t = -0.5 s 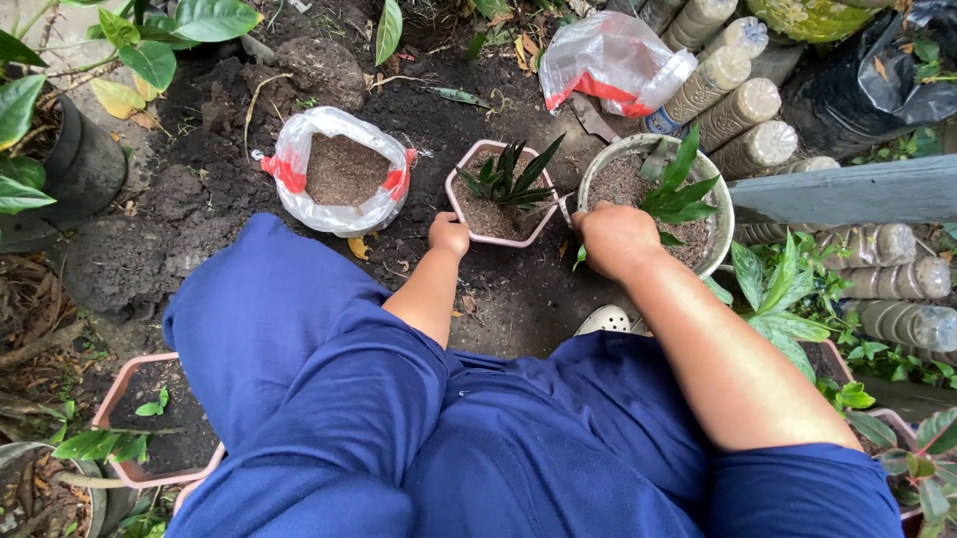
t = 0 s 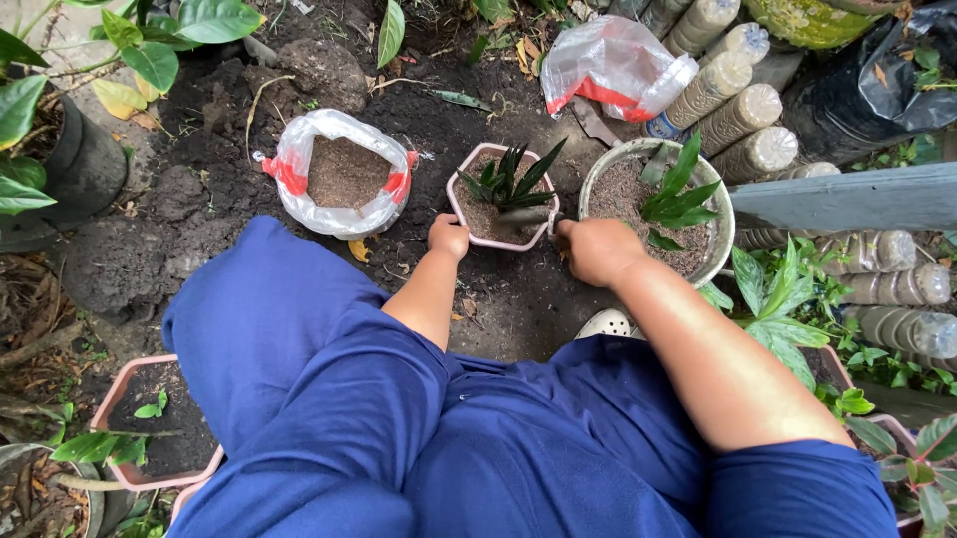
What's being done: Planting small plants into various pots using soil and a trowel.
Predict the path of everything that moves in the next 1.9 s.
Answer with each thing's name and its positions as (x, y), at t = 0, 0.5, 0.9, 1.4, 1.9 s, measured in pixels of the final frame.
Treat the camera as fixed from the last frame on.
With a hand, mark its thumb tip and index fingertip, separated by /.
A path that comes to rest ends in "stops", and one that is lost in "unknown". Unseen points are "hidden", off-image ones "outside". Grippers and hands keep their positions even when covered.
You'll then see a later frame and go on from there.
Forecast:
metal garden trowel: (532, 217) (553, 223) (562, 217) (490, 249) (367, 160)
left hand: (466, 226)/(456, 218) (466, 230)/(456, 223) (472, 182)/(460, 150) (301, 148)/(295, 133) (327, 177)/(323, 166)
right hand: (577, 255)/(561, 233) (605, 261)/(588, 243) (613, 257)/(608, 249) (552, 293)/(542, 270) (385, 188)/(378, 176)

